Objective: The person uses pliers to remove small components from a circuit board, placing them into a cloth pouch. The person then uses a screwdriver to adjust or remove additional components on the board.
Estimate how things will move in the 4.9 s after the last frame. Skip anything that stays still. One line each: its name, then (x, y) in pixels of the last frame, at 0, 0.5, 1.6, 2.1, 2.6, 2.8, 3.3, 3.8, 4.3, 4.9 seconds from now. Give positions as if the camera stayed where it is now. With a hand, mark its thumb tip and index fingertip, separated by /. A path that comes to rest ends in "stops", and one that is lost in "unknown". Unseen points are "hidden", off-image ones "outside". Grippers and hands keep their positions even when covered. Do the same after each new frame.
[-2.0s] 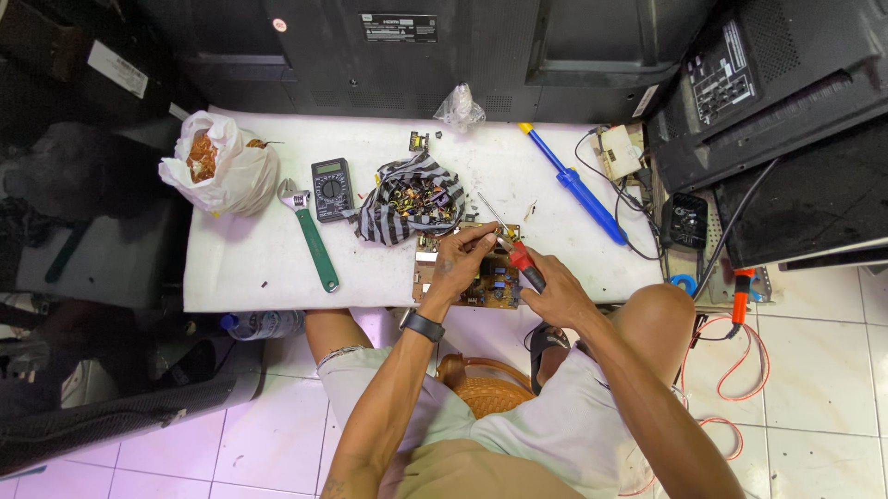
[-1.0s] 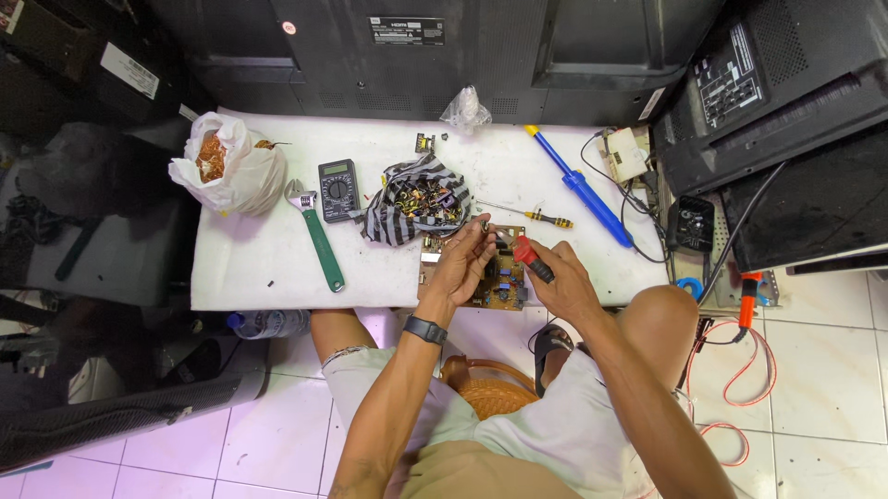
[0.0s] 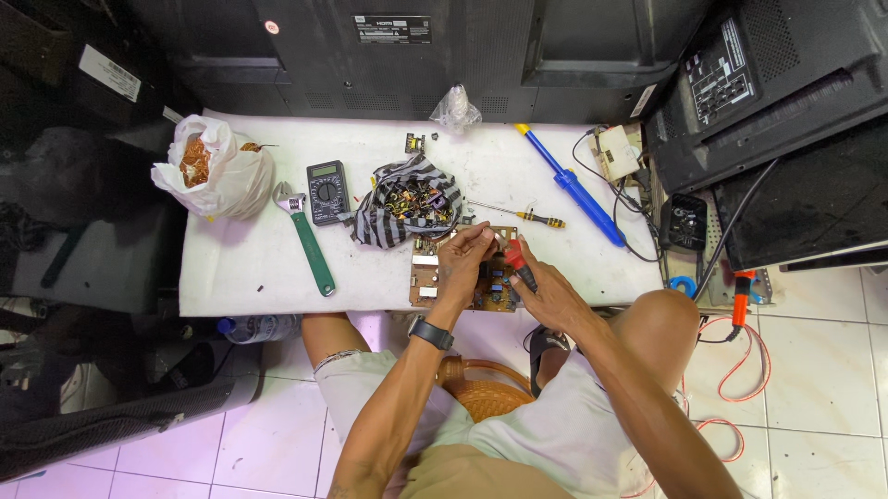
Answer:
small copper coil component: (494, 233) (493, 227) (492, 227) (492, 227) (497, 225) (498, 226) (493, 221) (483, 215) (478, 220) (483, 228)
left hand: (490, 232)/(487, 223) (489, 224)/(485, 214) (486, 225)/(488, 218) (486, 224)/(490, 216) (491, 223)/(497, 215) (492, 226)/(497, 219) (485, 221)/(494, 213) (475, 216)/(483, 205) (469, 226)/(477, 211) (479, 235)/(483, 221)
right hand: (513, 280)/(520, 237) (513, 280)/(515, 253) (504, 277)/(509, 243) (501, 273)/(501, 276) (506, 288)/(506, 285) (511, 295)/(511, 289) (501, 273)/(507, 283) (509, 264)/(516, 228) (519, 266)/(530, 245) (521, 265)/(520, 254)

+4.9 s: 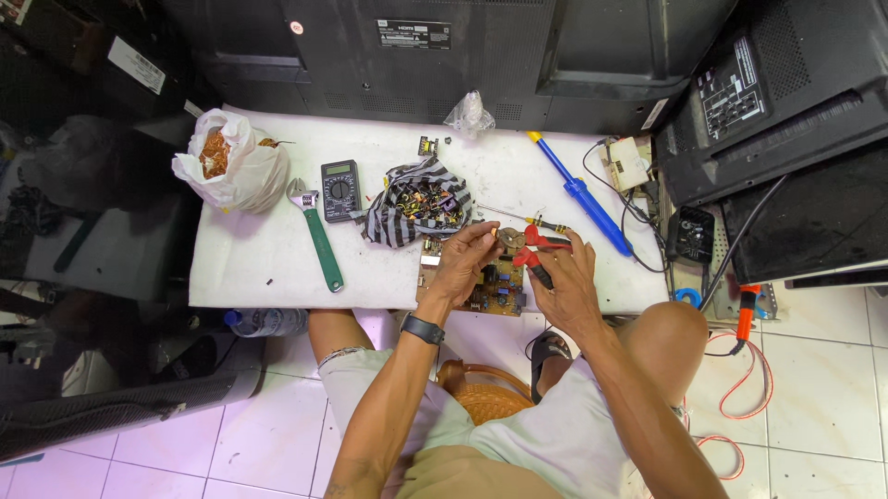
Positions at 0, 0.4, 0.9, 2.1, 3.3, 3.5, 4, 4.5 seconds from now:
red and black pliers: (533, 251) (533, 255) (530, 257) (518, 263) (546, 262) (546, 262) (546, 262) (541, 250)
small copper coil component: (494, 230) (497, 234) (494, 240) (487, 231) hidden hidden hidden (522, 251)
left hand: (490, 236)/(494, 223) (496, 240)/(497, 227) (494, 246)/(495, 233) (485, 233)/(491, 226) (492, 272)/(491, 261) (525, 294)/(523, 283) (513, 289)/(511, 282) (521, 255)/(523, 244)
right hand: (530, 267)/(529, 257) (526, 279)/(526, 262) (526, 285)/(525, 261) (525, 292)/(523, 244) (432, 356)/(407, 315) (435, 341)/(407, 318) (428, 340)/(410, 312) (542, 259)/(547, 236)

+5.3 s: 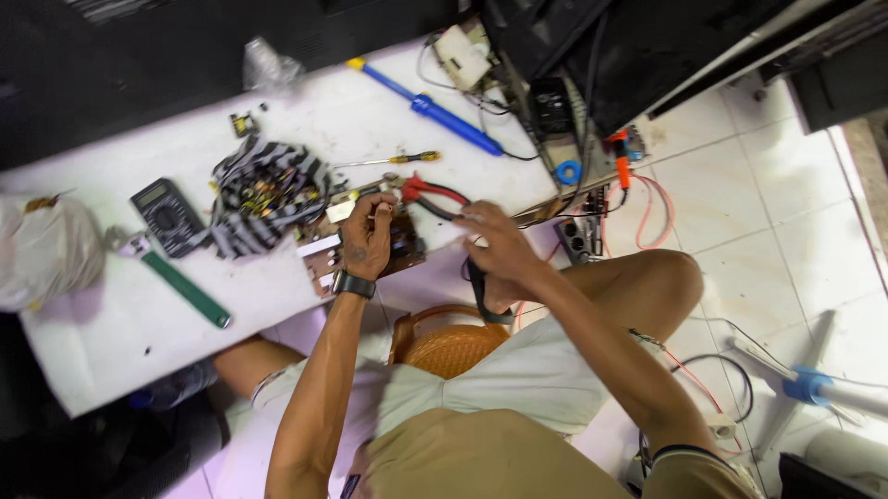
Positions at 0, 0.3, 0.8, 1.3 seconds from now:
small copper coil component: (383, 204) (338, 216) (363, 245) (363, 237)
left hand: (379, 203)/(393, 198) (336, 221)/(332, 207) (370, 250)/(354, 236) (366, 245)/(349, 229)
right hand: (465, 242)/(455, 223) (448, 203)/(442, 181) (370, 253)/(358, 230) (374, 229)/(360, 229)

